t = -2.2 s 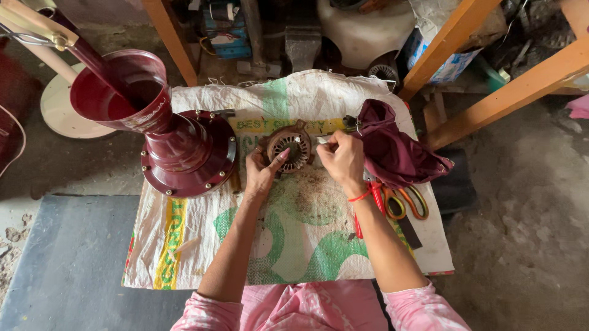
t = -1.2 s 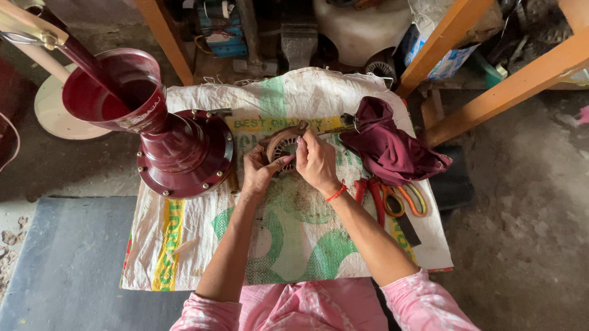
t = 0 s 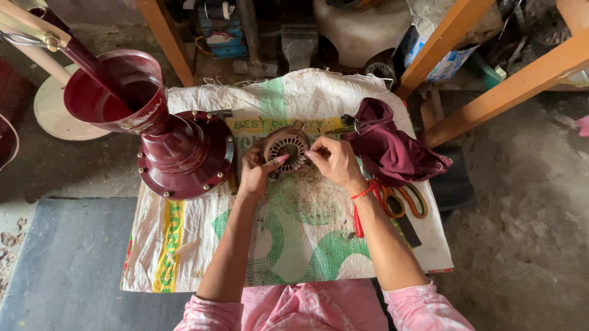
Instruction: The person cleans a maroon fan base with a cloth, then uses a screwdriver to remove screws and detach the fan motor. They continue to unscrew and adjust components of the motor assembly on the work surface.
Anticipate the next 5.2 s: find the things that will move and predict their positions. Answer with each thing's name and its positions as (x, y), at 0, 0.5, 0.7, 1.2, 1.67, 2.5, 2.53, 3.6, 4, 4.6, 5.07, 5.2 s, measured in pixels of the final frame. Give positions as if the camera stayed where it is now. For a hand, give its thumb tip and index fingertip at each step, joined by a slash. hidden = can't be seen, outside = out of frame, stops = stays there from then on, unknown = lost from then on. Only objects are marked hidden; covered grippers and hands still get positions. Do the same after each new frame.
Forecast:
small white insulation piece: (305, 153) (302, 156) (311, 153) (333, 147) hidden hidden hidden hidden hidden hidden hidden hidden
small white insulation piece: hidden hidden hidden hidden hidden hidden hidden hidden hidden hidden (303, 163) (334, 151)
left hand: (284, 160)/(278, 142) (284, 159)/(277, 142) (284, 160)/(276, 141) (280, 158)/(274, 141) (274, 154)/(267, 137) (274, 152)/(271, 140) (274, 152)/(271, 140) (279, 150)/(275, 142) stops
right hand: (307, 153)/(314, 152) (304, 154)/(309, 155) (306, 157)/(309, 156) (339, 145)/(347, 148) (321, 160)/(315, 144) (301, 160)/(305, 162) (301, 160)/(305, 162) (332, 152)/(337, 155) (298, 162)/(304, 166) (302, 167)/(304, 165) (312, 162)/(318, 169) (334, 151)/(342, 156)

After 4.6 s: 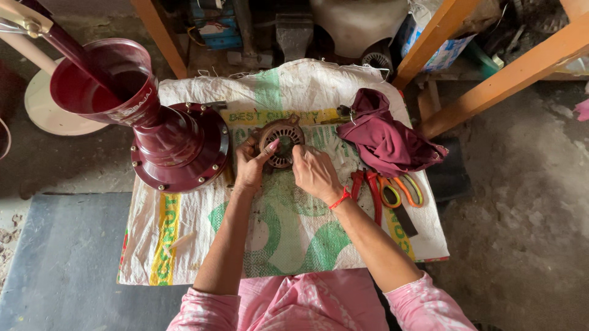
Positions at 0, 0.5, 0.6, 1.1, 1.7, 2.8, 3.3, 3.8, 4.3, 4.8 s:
yellow-handled screwdriver: (332, 120) (332, 120) (332, 120) (332, 120) (332, 120) (332, 120) (326, 121) (313, 135) (315, 140) (317, 136)
small white insulation piece: hidden (298, 155) (328, 142) hidden hidden hidden hidden hidden hidden hidden
left hand: (276, 145)/(273, 137) (276, 143)/(271, 135) (275, 143)/(270, 134) (272, 142)/(270, 133) (273, 143)/(271, 134) (271, 145)/(269, 136) (274, 149)/(269, 135) (275, 151)/(268, 134) (276, 150)/(268, 133) (277, 133)/(276, 131)
right hand: (297, 159)/(299, 157) (307, 153)/(313, 161) (329, 143)/(337, 147) (288, 157)/(296, 158) (292, 160)/(296, 155) (325, 142)/(327, 141) (339, 122)/(332, 118) (312, 142)/(312, 130) (318, 145)/(319, 136) (319, 141)/(319, 135)

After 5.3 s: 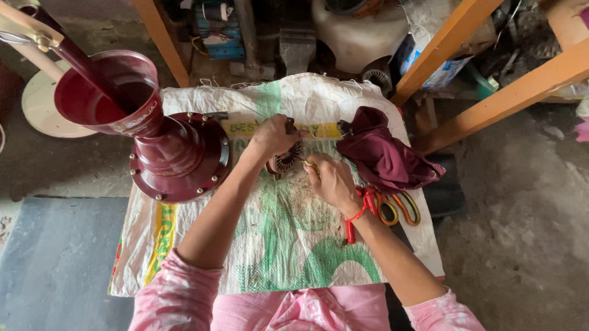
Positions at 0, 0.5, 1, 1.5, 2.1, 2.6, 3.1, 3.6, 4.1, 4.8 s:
yellow-handled screwdriver: (310, 165) (308, 166) (304, 166) (304, 169) (310, 172) (298, 175) (299, 174) (291, 173) stops
left hand: (307, 133)/(286, 138) (309, 137)/(284, 138) (308, 139)/(285, 136) (306, 140)/(286, 135) (312, 150)/(286, 143) (309, 144)/(289, 135) stops
right hand: (311, 165)/(314, 168) (311, 166)/(312, 170) (311, 166)/(310, 173) (308, 167)/(308, 171) (310, 172)/(311, 172) (301, 179)/(302, 178) (305, 179)/(304, 183) (290, 178)/(295, 170) (291, 177)/(296, 181) (290, 179)/(297, 179)

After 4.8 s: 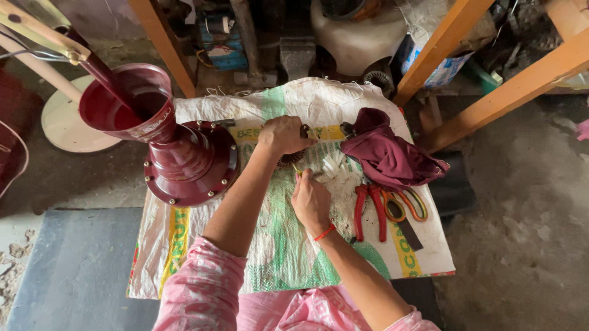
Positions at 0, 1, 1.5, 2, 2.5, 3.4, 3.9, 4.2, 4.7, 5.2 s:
yellow-handled screwdriver: (298, 172) (322, 167) (318, 168) (316, 170) (280, 170) (314, 171) (309, 173) (303, 170) (300, 169) (297, 166)
left hand: (316, 143)/(294, 131) (299, 138)/(295, 138) (308, 127)/(301, 128) (306, 121)/(296, 122) (307, 118)/(295, 122) (300, 122)/(294, 124) (303, 126)/(295, 126) (307, 129)/(296, 129) stops
right hand: (298, 178)/(305, 178) (324, 174)/(328, 167) (319, 172)/(322, 171) (319, 177)/(322, 172) (282, 180)/(284, 174) (317, 176)/(319, 170) (311, 178)/(312, 174) (305, 174)/(306, 170) (300, 167)/(304, 175) (297, 170)/(302, 175)

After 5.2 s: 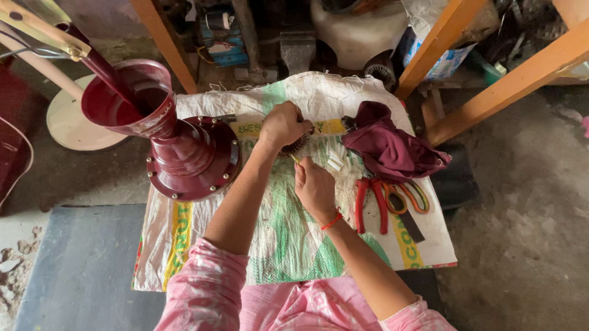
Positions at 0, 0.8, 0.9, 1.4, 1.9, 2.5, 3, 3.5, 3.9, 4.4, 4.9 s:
yellow-handled screwdriver: (297, 162) (300, 167) (302, 168) (298, 165) (299, 165) (301, 167) (298, 165) (297, 162) (297, 160) (317, 164) (310, 168)
right hand: (298, 166)/(303, 170) (300, 167)/(306, 172) (301, 169)/(307, 174) (298, 165)/(304, 170) (297, 164)/(304, 170) (303, 167)/(307, 175) (299, 167)/(303, 174) (297, 165)/(303, 166) (298, 164)/(304, 167) (315, 165)/(318, 169) (312, 167)/(314, 171)

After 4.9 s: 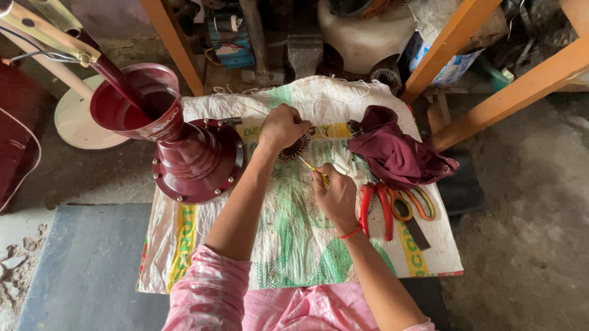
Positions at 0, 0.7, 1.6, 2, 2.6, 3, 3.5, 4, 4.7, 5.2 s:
yellow-handled screwdriver: (315, 171) (308, 165) (302, 162) (308, 170) (303, 164) (309, 166) (307, 161) (308, 165) stops
right hand: (316, 170)/(319, 174) (308, 165)/(311, 171) (304, 165)/(308, 173) (312, 166)/(315, 174) (306, 168)/(309, 169) (306, 166)/(307, 171) (309, 165)/(311, 167) (307, 167)/(307, 168) (310, 165)/(310, 166) (305, 167)/(308, 170)

